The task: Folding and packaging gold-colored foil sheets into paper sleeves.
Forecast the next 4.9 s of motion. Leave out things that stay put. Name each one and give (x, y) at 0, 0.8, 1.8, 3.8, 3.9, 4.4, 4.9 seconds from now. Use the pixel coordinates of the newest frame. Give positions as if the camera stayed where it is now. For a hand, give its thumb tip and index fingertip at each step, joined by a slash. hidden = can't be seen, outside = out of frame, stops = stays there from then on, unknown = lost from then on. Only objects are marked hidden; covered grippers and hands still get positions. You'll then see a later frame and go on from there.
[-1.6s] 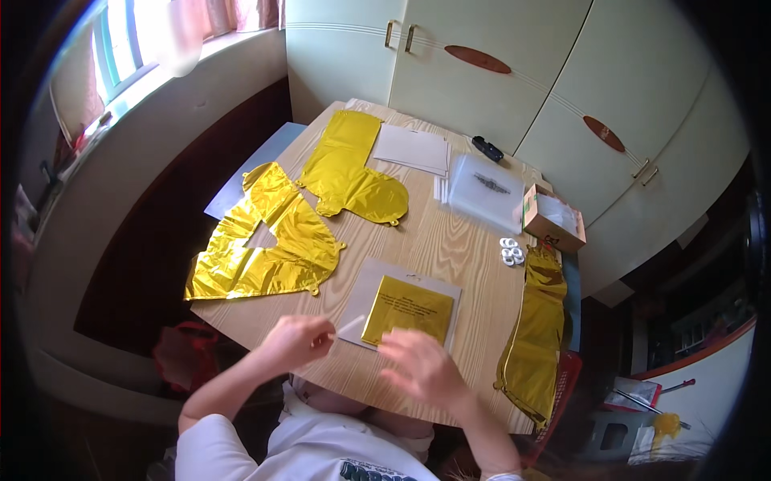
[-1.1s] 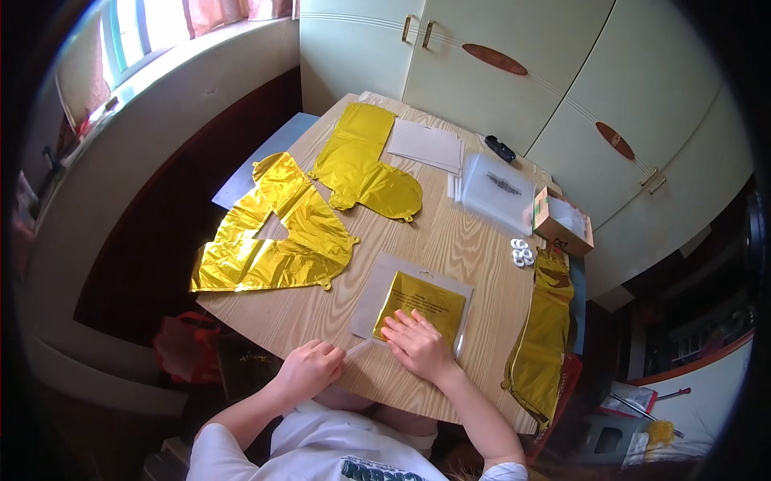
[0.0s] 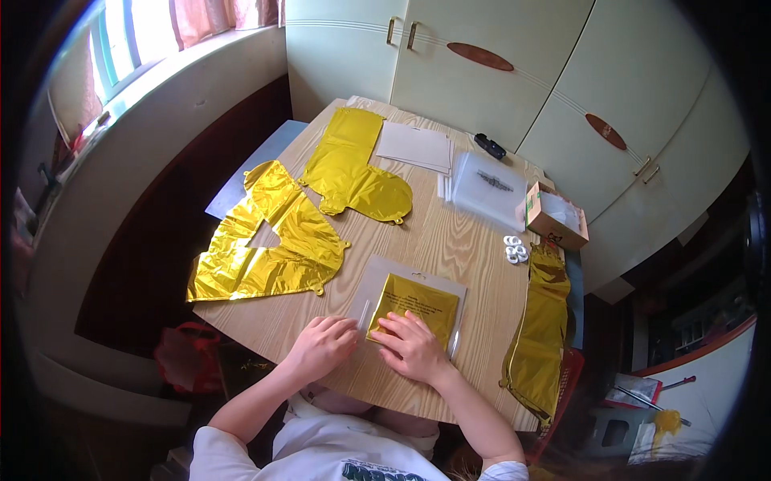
clear packaging sleeve with card and folded gold foil: (410, 308) (410, 314) (405, 315) (399, 332) stops
thin clear plastic straw: (363, 317) (361, 317) (352, 335) (352, 335) (352, 335) (352, 335) (353, 344)
left hand: (356, 346)/(356, 334) (351, 346)/(358, 335) (348, 349)/(355, 339) (343, 389)/(341, 366) (342, 389)/(342, 367) (343, 389)/(346, 366) (334, 390)/(342, 370)
right hand: (382, 350)/(374, 333) (365, 373)/(364, 361) (359, 373)/(365, 371) (426, 405)/(425, 397) (426, 405)/(424, 396) (426, 405)/(424, 396) (420, 420)/(439, 384)

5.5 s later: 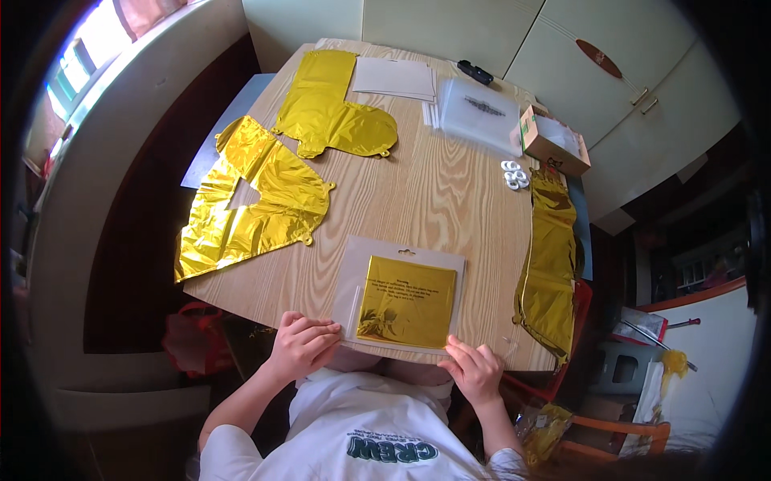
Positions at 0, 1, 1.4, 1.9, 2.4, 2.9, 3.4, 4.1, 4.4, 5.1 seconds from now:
thin clear plastic straw: (353, 309) (360, 303) (362, 303) (362, 307) (369, 305) (371, 300) (371, 308) hidden hidden hidden
left hand: (336, 341)/(338, 336) (337, 326)/(331, 334) (340, 327)/(330, 335) (334, 321)/(325, 321) (396, 369)/(403, 333) (380, 360)/(382, 324) (377, 355)/(374, 319) (363, 315)/(365, 298) (407, 307)/(411, 269) (401, 301)/(399, 258)
right hand: (439, 360)/(451, 347) (443, 343)/(452, 357) (443, 344)/(453, 354) (454, 349)/(454, 341) (419, 358)/(416, 335) (444, 363)/(442, 341) (450, 362)/(448, 343) (450, 355)/(450, 340) (434, 301)/(442, 277) (425, 305)/(441, 269)

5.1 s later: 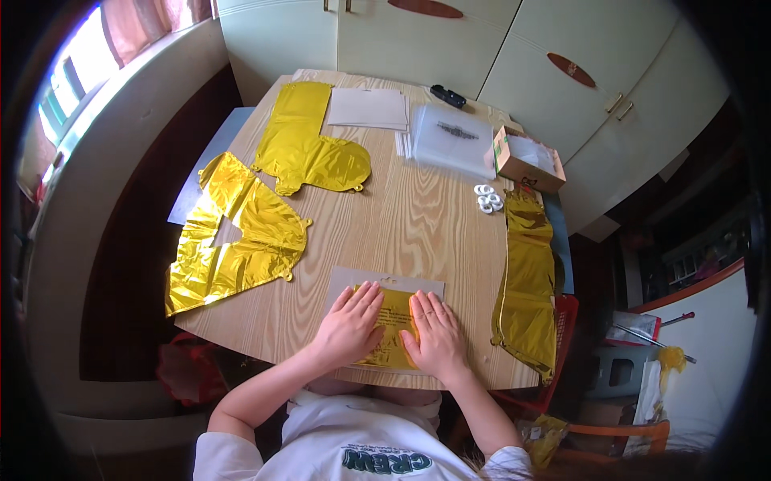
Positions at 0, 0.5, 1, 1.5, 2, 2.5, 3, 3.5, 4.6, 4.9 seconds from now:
clear packaging sleeve with card and folded gold foil: (385, 321) (384, 326) (399, 298) (391, 294) (386, 290) (405, 313) (543, 352) (558, 375) hidden hidden
left hand: (381, 330)/(376, 288) (362, 299)/(355, 269) (356, 281)/(363, 262) (343, 276)/(349, 241) (342, 281)/(344, 277) (352, 280)/(359, 280) (461, 405)/(493, 398) (399, 378)/(414, 372) (400, 383)/(416, 375) (420, 439)/(428, 420)
right hand: (405, 332)/(418, 297) (437, 322)/(430, 313) (479, 303)/(485, 269) (455, 294)/(454, 288) (430, 296)/(432, 285) (487, 302)/(471, 294) (551, 388)/(559, 368) (564, 386)/(566, 384) (543, 380)/(538, 386) (466, 430)/(446, 437)

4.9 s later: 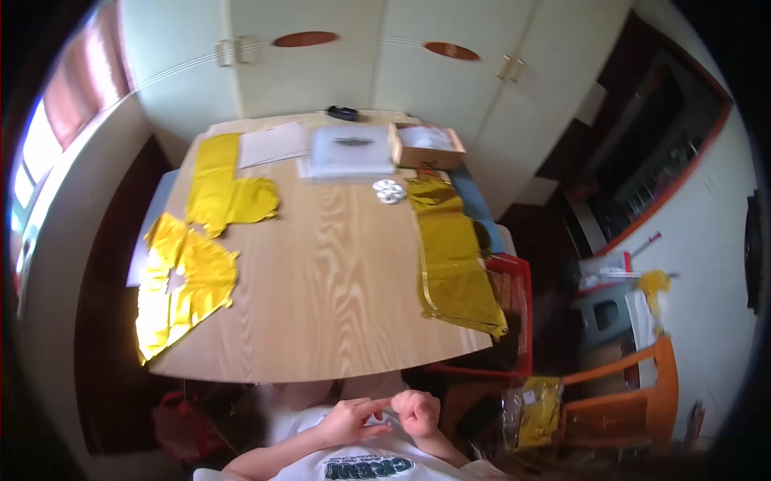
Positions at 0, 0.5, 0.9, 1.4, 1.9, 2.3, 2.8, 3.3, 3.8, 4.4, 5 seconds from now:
gold foil letter A balloon: (189, 283) (189, 283) (189, 283) (189, 283) (189, 283) (189, 283) (185, 278) (183, 286) (177, 282) (116, 284) (70, 277)
dark open cardboard box of foil scraps: hidden (212, 430) (212, 430) (227, 418) stops
left hand: (387, 426)/(388, 405) (236, 397)/(237, 395) (245, 429)/(244, 428) (232, 406)/(231, 403) (216, 400)/(215, 396) (154, 376)/(146, 369) (231, 281)/(217, 256) (227, 299)/(213, 268) (163, 268)/(160, 267) (65, 246)/(63, 249) (28, 258)/(26, 266)
right hand: (419, 403)/(408, 417) (325, 413)/(319, 401) (369, 420)/(365, 413) (398, 422)/(395, 417) outside outside (232, 296)/(228, 274) (238, 291)/(227, 274) (233, 290)/(224, 263) (227, 297)/(225, 267) unknown

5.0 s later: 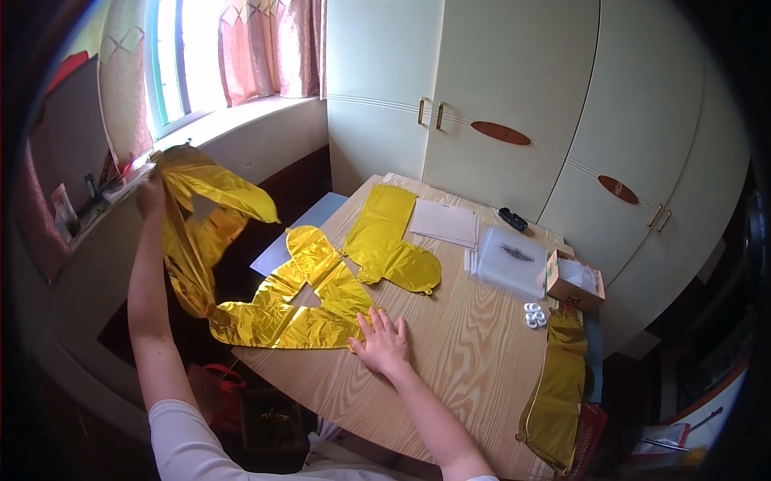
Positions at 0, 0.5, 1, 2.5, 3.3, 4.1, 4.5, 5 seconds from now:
gold foil letter A balloon: (196, 216) (186, 208) (131, 200) (465, 387) (462, 379) (472, 379) stops
long gold foil letter balloon: (558, 387) (558, 387) (558, 387) (558, 387) (558, 387) (561, 393) (641, 319) (700, 256)
left hand: (163, 170)/(156, 174) (153, 138)/(147, 143) (105, 124)/(102, 125) (412, 410)/(423, 370) (403, 403)/(421, 368) (532, 418)/(538, 394) (533, 424)/(542, 393) (540, 416)/(546, 387)

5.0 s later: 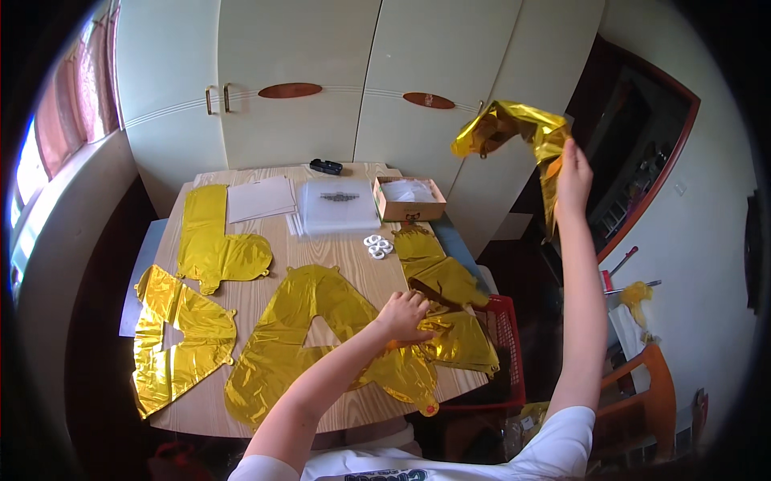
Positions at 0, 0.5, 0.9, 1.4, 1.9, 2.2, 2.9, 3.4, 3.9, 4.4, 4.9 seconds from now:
long gold foil letter balloon: (528, 129) (522, 217) (460, 283) (325, 341) (326, 353) (317, 339) (332, 344) stops
left hand: (433, 332)/(423, 304) (428, 304)/(429, 269) (406, 251)/(405, 256) (301, 294)/(293, 274) (319, 353)/(323, 315) (311, 342)/(309, 304) unknown
right hand: (572, 141)/(559, 140) (574, 228)/(557, 224) (466, 311)/(472, 303) (325, 399)/(316, 379) (360, 330)/(356, 306) (350, 320)/(351, 294) (352, 328)/(350, 302) stops

